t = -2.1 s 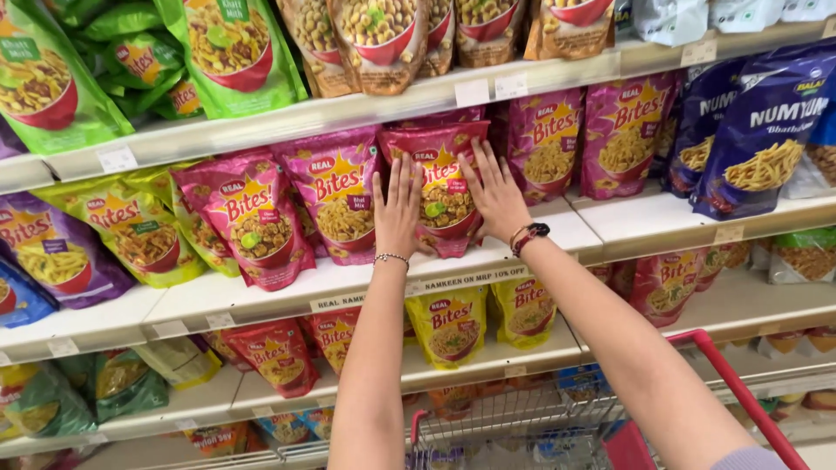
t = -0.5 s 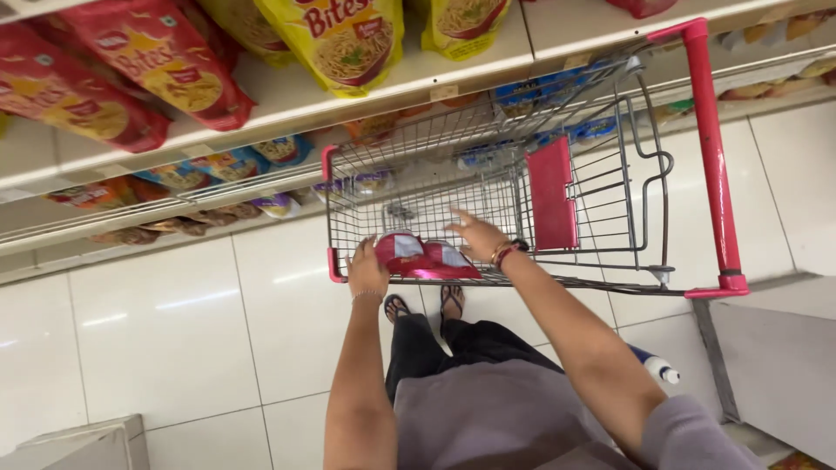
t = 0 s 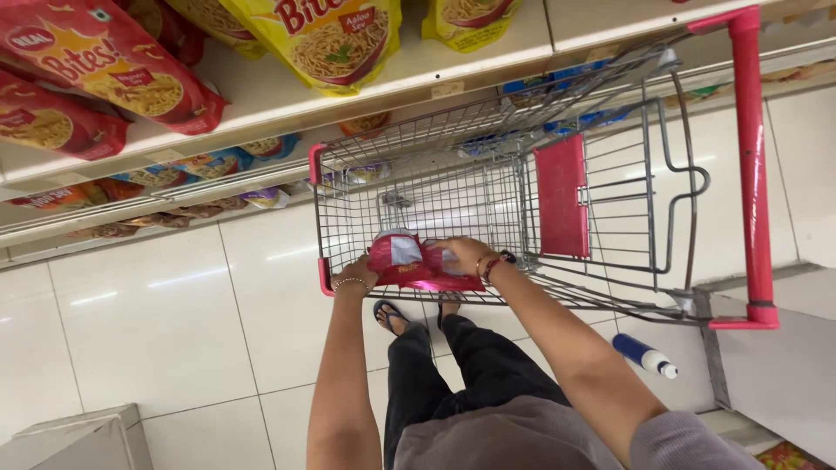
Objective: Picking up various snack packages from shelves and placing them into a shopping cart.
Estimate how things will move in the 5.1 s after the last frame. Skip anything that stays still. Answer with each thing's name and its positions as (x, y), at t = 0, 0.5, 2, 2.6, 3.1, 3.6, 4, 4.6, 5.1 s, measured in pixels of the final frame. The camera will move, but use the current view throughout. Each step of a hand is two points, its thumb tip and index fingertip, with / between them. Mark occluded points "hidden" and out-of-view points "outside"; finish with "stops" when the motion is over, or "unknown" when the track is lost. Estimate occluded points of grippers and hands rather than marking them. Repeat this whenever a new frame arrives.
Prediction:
pink Bites chana packet: (397, 257) (392, 227) hidden hidden hidden hidden hidden hidden hidden
left hand: (374, 275)/(368, 257) (365, 253)/(367, 230) outside outside outside outside outside (270, 209)/(263, 177) (397, 288)/(405, 253)
right hand: (445, 266)/(430, 249) (425, 221)/(416, 215) outside outside outside outside outside (350, 197)/(356, 159) (478, 280)/(471, 254)

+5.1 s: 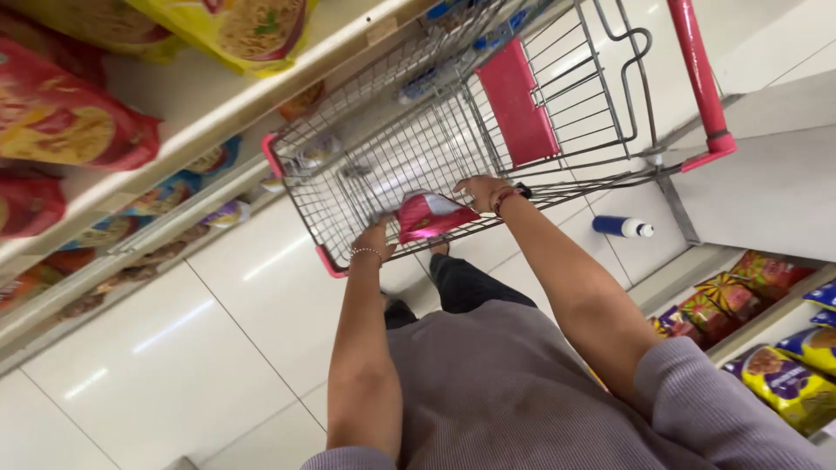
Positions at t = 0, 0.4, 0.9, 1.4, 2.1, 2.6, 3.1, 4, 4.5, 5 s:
pink Bites chana packet: (431, 217) (438, 217) (424, 203) (422, 180) (276, 167) outside outside outside outside outside
left hand: (397, 248)/(391, 213) (409, 245)/(410, 222) (401, 211)/(388, 212) (396, 191)/(394, 190) (245, 197)/(201, 172) (34, 286)/outside outside outside unknown
right hand: (470, 212)/(454, 190) (481, 232)/(459, 202) (457, 207)/(446, 190) (452, 169)/(456, 170) (304, 138)/(318, 137) outside outside outside unknown

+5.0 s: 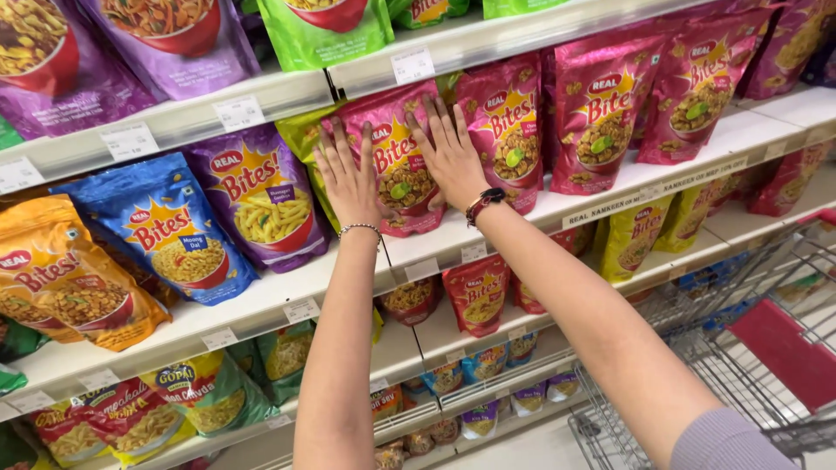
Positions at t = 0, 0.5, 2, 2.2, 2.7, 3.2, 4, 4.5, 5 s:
pink Bites chana packet: (699, 89) (699, 89) (699, 89) (699, 89) (712, 77) (707, 85) stops
pink Bites chana packet: (601, 115) (601, 115) (601, 115) (601, 115) (591, 100) (607, 134) stops
red-handled shopping cart: (725, 346) (725, 346) (725, 346) (725, 346) (725, 346) (725, 346) (718, 372) (730, 356) (786, 336)
left hand: (385, 195)/(363, 122) (474, 194)/(479, 150) (584, 180)/(577, 142) (633, 172)/(649, 130) (627, 171)/(642, 126) (657, 203)/(641, 169) (814, 431)/(756, 423) (828, 412)/(787, 431) outside
right hand: (435, 208)/(411, 112) (531, 182)/(530, 141) (636, 159)/(644, 111) (707, 106)/(783, 55) (702, 137)/(746, 70) (728, 161)/(756, 113) outside/(835, 362) outside outside

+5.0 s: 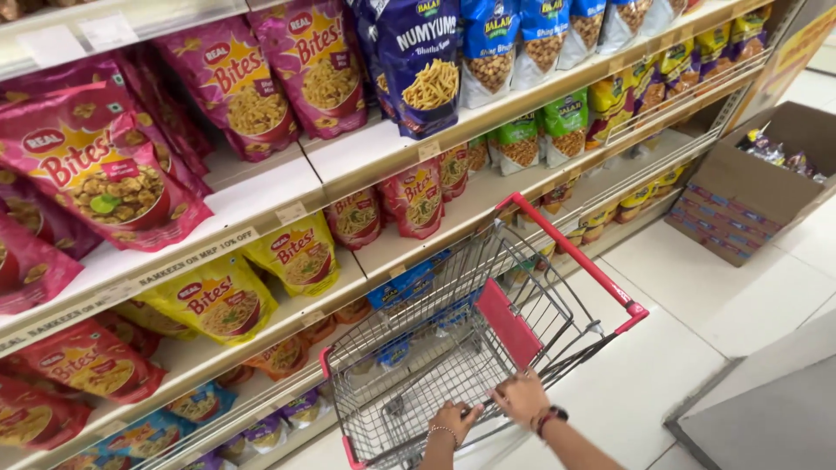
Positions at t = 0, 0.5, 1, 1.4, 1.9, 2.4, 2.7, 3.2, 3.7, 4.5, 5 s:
red-handled shopping cart: (464, 346) (471, 330) stops
dark blue Numyums packet: (425, 65) (425, 65) (425, 65) (449, 51) (442, 174) (411, 327) (398, 367) (382, 371) (390, 374) stops
dark blue Numyums packet: (379, 65) (379, 65) (379, 65) (379, 65) (379, 65) (379, 65) (379, 65) (379, 65) (379, 65) (399, 63) (403, 63)
left hand: (482, 405)/(469, 410) (440, 386)/(425, 378) (434, 99)/(389, 74) (457, 106)/(421, 94) (443, 216)/(403, 202) (424, 361)/(392, 362) (408, 396)/(384, 397) (401, 397)/(379, 393) (394, 311)/(381, 293) (398, 115)/(353, 104) (394, 114)/(364, 111)
right hand: (490, 394)/(498, 396) (498, 376)/(515, 372) (481, 110)/(489, 83) (469, 100)/(475, 79) (453, 210)/(463, 172) (437, 353)/(436, 335) (432, 395)/(428, 378) (417, 391)/(407, 378) (419, 318)/(400, 300) (416, 115)/(437, 81) (429, 119)/(441, 91)

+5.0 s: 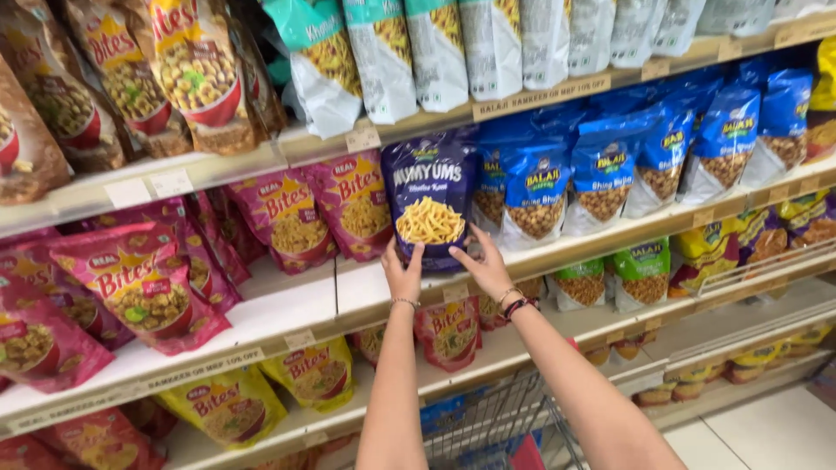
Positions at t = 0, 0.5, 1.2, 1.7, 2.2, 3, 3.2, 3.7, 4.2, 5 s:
dark blue Numyums packet: (431, 200) (418, 283) outside outside outside stops
magenta Bites bhel mix packet: (357, 205) (357, 205) (357, 205) (357, 205) (357, 205) (366, 188) (373, 193) (399, 211) (473, 389) outside
left hand: (419, 243)/(394, 234) (425, 346)/(391, 331) outside outside (433, 453)/(422, 435) (367, 239)/(337, 224) (368, 242)/(343, 234) (395, 264)/(374, 253) (469, 429)/(441, 405) outside
right hand: (451, 253)/(472, 223) (451, 340)/(466, 306) outside outside (461, 446)/(452, 426) (398, 223)/(420, 202) (397, 227)/(415, 211) (431, 254)/(440, 240) (497, 417)/(500, 398) outside

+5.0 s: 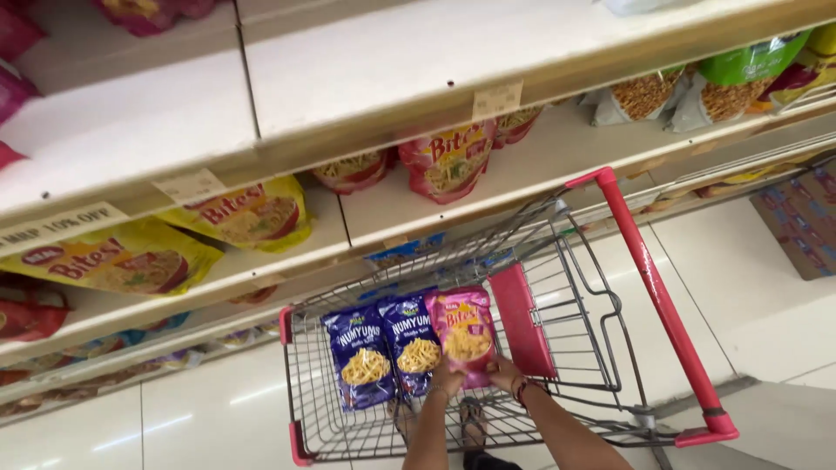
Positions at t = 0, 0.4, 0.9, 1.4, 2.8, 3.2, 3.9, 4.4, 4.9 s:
magenta Bites bhel mix packet: outside outside outside outside (419, 346) (407, 344) (355, 379) hidden hidden
left hand: (467, 374)/(454, 348) (415, 285)/(419, 268) outside (206, 14)/(175, 10) (419, 367)/(401, 364) (408, 370)/(401, 351) outside outside outside
right hand: (480, 377)/(482, 362) (464, 272)/(462, 264) outside (274, 8)/outside (441, 360)/(453, 358) (441, 358)/(446, 334) outside outside outside

